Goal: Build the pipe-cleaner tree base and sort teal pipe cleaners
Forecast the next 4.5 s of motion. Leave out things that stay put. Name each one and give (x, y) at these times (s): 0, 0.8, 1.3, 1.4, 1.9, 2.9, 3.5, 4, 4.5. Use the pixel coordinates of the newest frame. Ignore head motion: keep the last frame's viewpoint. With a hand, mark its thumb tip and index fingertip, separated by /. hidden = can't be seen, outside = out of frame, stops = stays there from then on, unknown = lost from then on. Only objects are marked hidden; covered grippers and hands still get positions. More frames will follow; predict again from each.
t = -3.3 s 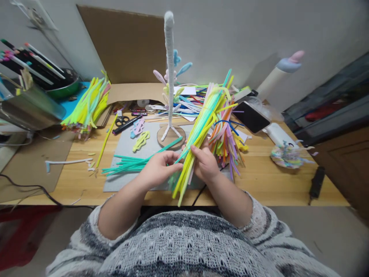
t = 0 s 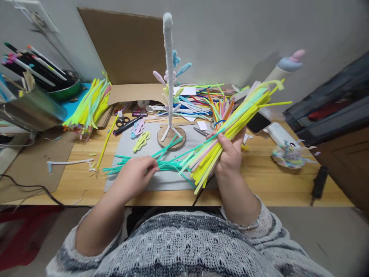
yellow and pastel pipe cleaner bundle: (229, 132) (216, 138) (200, 139) (200, 139) (201, 141) (196, 142) (216, 136) (253, 131) (204, 145)
few teal pipe cleaner strands: hidden hidden hidden hidden (195, 140) (182, 146) (191, 150) (164, 159) hidden
left hand: (157, 168)/(155, 172) (157, 168)/(161, 162) (181, 171)/(182, 160) (189, 175)/(190, 160) (186, 163)/(186, 161) (182, 154)/(180, 157) (171, 170)/(176, 163) (132, 164)/(136, 164) (174, 168)/(177, 166)
right hand: (218, 135)/(241, 118) (220, 139)/(213, 126) (203, 148)/(195, 138) (203, 147)/(194, 138) (192, 158)/(196, 139) (188, 156)/(194, 139) (207, 142)/(224, 125) (233, 133)/(251, 120) (202, 156)/(202, 134)

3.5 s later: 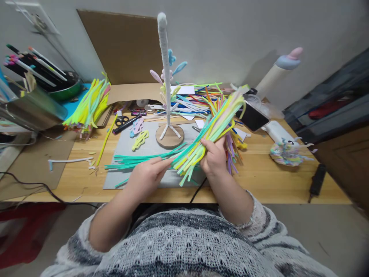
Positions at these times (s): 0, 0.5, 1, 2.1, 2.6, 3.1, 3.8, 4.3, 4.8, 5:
yellow and pastel pipe cleaner bundle: (212, 134) (248, 128) (200, 142) (231, 132) (209, 138) (208, 141) (276, 135) (261, 126) (197, 144) (188, 154)
few teal pipe cleaner strands: (187, 148) (162, 157) hidden hidden hidden hidden hidden hidden hidden hidden
left hand: (168, 167)/(174, 161) (130, 162)/(134, 162) (171, 164)/(173, 163) (143, 171)/(138, 175) (156, 164)/(157, 163) (182, 172)/(183, 171) (130, 163)/(130, 165) (124, 153)/(124, 152) (181, 168)/(181, 163) (178, 167)/(180, 166)
right hand: (203, 139)/(220, 123) (229, 130)/(247, 117) (198, 154)/(198, 131) (221, 136)/(235, 119) (205, 135)/(207, 131) (205, 135)/(208, 133) (270, 126)/(274, 127) (261, 135)/(260, 124) (185, 154)/(191, 143) (185, 157)/(187, 149)

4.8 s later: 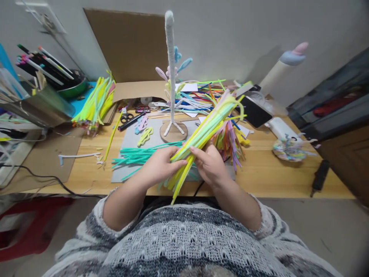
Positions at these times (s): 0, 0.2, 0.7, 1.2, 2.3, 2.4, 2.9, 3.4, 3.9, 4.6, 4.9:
yellow and pastel pipe cleaner bundle: (202, 138) (193, 148) (193, 148) (194, 150) (203, 139) (205, 136) (259, 128) (257, 132) (197, 141) (189, 146) (190, 145)
left hand: (186, 161)/(186, 157) (183, 160)/(185, 160) (184, 165)/(186, 164) (167, 163)/(179, 152) (186, 163)/(186, 160) (187, 163)/(186, 159) (167, 155)/(165, 157) (145, 153)/(147, 155) (180, 162)/(178, 147) (180, 159)/(180, 150) (184, 165)/(184, 151)
right hand: (191, 147)/(196, 138) (191, 150)/(192, 143) (189, 152)/(191, 146) (191, 152)/(194, 144) (193, 148)/(196, 140) (192, 148)/(197, 139) (236, 133)/(248, 125) (244, 132)/(252, 123) (189, 146)/(193, 138) (188, 151)/(189, 141) (185, 153)/(188, 142)

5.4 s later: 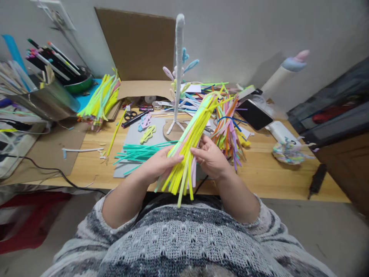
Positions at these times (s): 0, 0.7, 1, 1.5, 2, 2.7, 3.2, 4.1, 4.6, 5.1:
yellow and pastel pipe cleaner bundle: (190, 143) (190, 143) (210, 143) (218, 141) (197, 152) (73, 83) (98, 90) (88, 97) stops
multicolor pipe cleaner bundle with blue tie: (227, 128) (227, 128) (227, 128) (227, 128) (227, 128) (227, 128) (227, 128) (250, 98) hidden hidden
left hand: (187, 159)/(190, 149) (188, 165)/(190, 151) (190, 183)/(196, 166) (197, 176)/(196, 163) (178, 180)/(177, 178) (79, 111)/(55, 94) (101, 97)/(91, 94) (164, 162)/(166, 156) (166, 164)/(169, 156) (202, 158)/(201, 160)
right hand: (192, 150)/(193, 134) (192, 149)/(196, 133) (212, 150)/(207, 139) (201, 140)/(207, 139) (203, 127)/(208, 140) (214, 162)/(210, 156) (265, 142)/(264, 141) (248, 102)/(254, 101) unknown

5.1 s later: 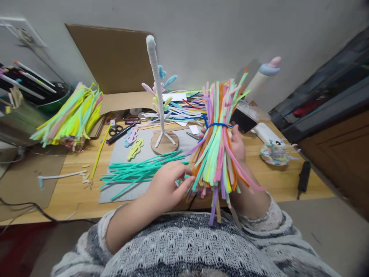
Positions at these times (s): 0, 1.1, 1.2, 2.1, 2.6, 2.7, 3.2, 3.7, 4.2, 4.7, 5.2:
multicolor pipe cleaner bundle with blue tie: hidden (236, 133) (250, 129) (219, 142) (201, 149) (198, 150) (186, 151) (184, 150) (180, 152) (180, 152) (191, 154)
left hand: (190, 178)/(190, 179) (154, 171)/(155, 172) (142, 170)/(144, 171) (124, 167)/(126, 163) (182, 175)/(180, 153) (187, 176)/(186, 153) (176, 163)/(179, 152) (178, 166)/(178, 151) (168, 172)/(176, 153) (170, 172)/(175, 154) (177, 176)/(184, 156)

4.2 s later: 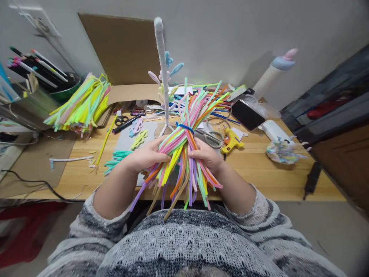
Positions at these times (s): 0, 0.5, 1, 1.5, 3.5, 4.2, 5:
multicolor pipe cleaner bundle with blue tie: (182, 140) (182, 139) (193, 142) (223, 126) (50, 68) (73, 95) (73, 95)
yellow hot glue gun: (232, 141) (232, 141) (232, 141) (232, 141) (232, 141) (232, 141) (246, 133)
bunch of teal pipe cleaners: (118, 159) (118, 159) (118, 159) (118, 159) (118, 159) (118, 159) (160, 161)
left hand: (170, 159)/(178, 142) (171, 159)/(177, 143) (178, 164)/(186, 145) (162, 155)/(162, 154) (76, 92)/(53, 78) (119, 134)/(116, 123) (162, 166)/(163, 161)
right hand: (188, 154)/(183, 138) (192, 155)/(182, 138) (194, 151)/(182, 144) (213, 131)/(206, 125) (241, 153)/(235, 147) (223, 152)/(223, 148) (249, 149)/(248, 145)

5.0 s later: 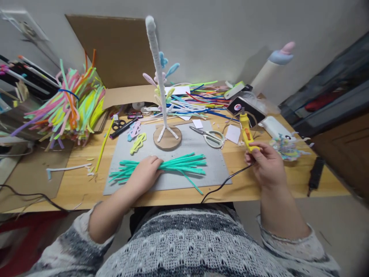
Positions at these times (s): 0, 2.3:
yellow hot glue gun: (247, 132) (40, 166)
bunch of teal pipe cleaners: (160, 166) (172, 163)
left hand: (163, 170)/(163, 165) (39, 171)/(25, 173)
right hand: (251, 149)/(250, 145) (178, 196)/(170, 192)

